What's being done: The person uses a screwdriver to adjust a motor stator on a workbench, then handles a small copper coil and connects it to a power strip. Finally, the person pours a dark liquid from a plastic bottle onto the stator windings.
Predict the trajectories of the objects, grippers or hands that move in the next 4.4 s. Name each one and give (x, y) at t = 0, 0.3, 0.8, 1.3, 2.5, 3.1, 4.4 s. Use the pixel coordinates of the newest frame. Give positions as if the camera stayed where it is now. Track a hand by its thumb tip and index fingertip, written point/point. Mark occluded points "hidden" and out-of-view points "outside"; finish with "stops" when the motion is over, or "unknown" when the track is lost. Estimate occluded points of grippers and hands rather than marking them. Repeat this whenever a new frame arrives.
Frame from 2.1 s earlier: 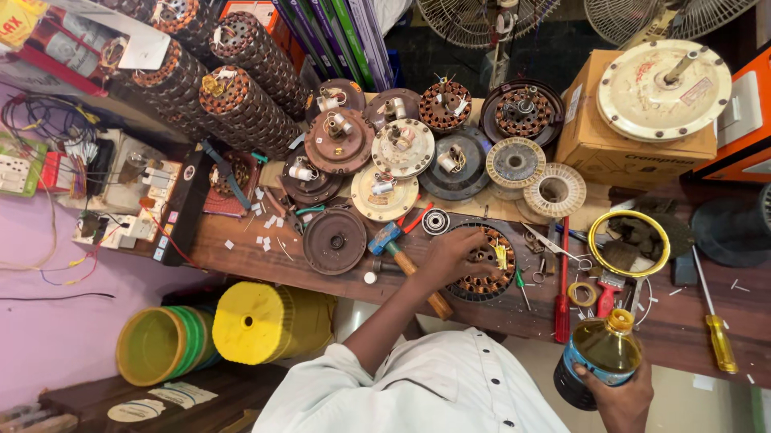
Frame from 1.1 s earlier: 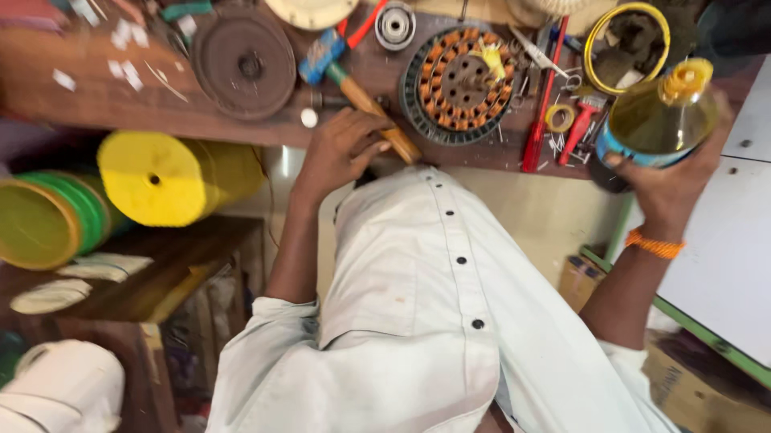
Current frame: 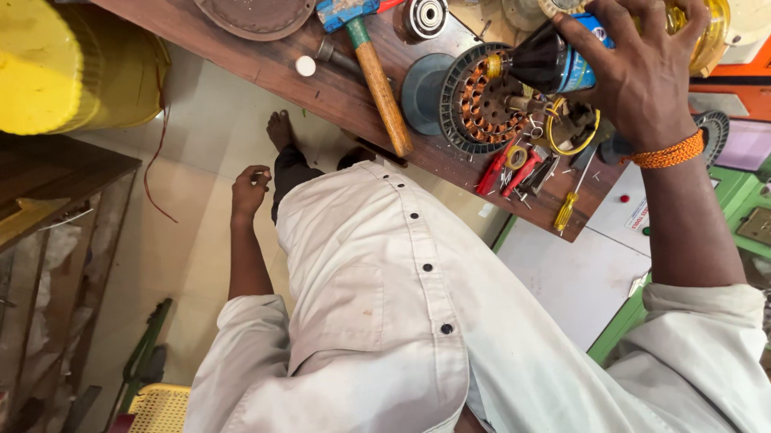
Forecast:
plastic bottle of dark liquid with blue label: (599, 51) (609, 50) (615, 73) (596, 66) (592, 87) (562, 129) (602, 63)
left hand: (271, 167)/(271, 163) (270, 164)/(270, 161) (254, 155)/(259, 159) (246, 146)/(260, 154) (238, 145)/(257, 154) (234, 139)/(252, 150) (252, 155)/(270, 165)
right hand: (599, 85)/(576, 40) (584, 97)/(584, 37) (585, 117)/(596, 47) (563, 111)/(581, 38) (563, 127)/(592, 44) (538, 162)/(570, 90) (571, 106)/(595, 34)

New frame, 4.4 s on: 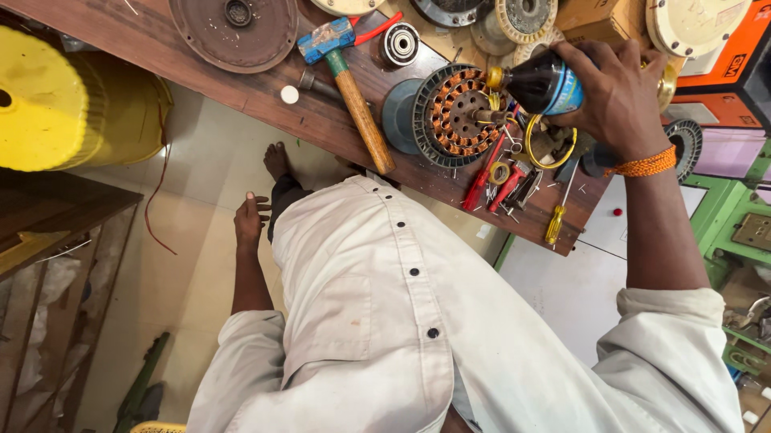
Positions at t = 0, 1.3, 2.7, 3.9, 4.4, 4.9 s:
plastic bottle of dark liquid with blue label: (575, 82) (569, 87) (570, 52) (546, 47) (557, 25) (543, 47)
right hand: (551, 124)/(564, 56) (540, 128)/(559, 58) (552, 100)/(547, 23) (534, 93)/(509, 25) (543, 73)/(525, 12) (533, 78)/(511, 27)

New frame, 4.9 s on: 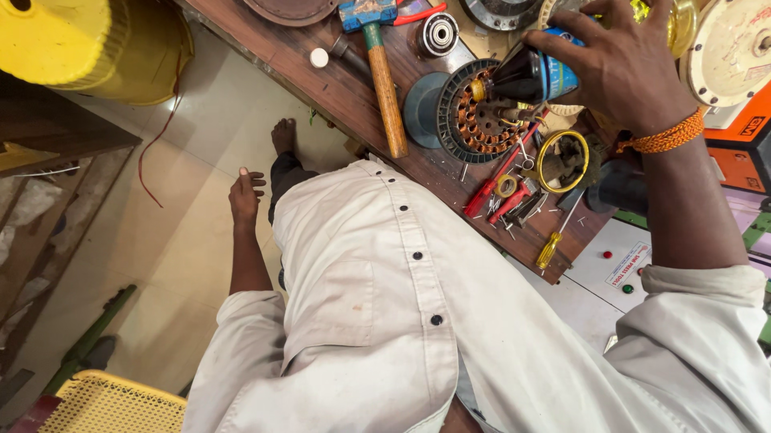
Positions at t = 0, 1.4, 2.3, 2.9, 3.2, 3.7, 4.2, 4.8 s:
plastic bottle of dark liquid with blue label: (576, 63) (584, 59) (546, 270) (564, 245) stops
motor stator with copper windings: (488, 113) (488, 113) (488, 113) (476, 115) (512, 142) (499, 170) (535, 146) (488, 118)
left hand: (241, 161)/(262, 170) (240, 182)/(262, 189) (378, 60)/(383, 59) (424, 96)/(442, 79) (448, 92)/(451, 80) (456, 111)/(457, 105) (310, 32)/outside (223, 58)/(268, 65)
right hand: (555, 100)/(544, 44) (561, 98)/(567, 27) (501, 255)/(546, 288) (483, 236)/(500, 257) (479, 205)/(459, 170) (494, 196)/(458, 132) (466, 165)/(526, 121) (444, 159)/(488, 96)

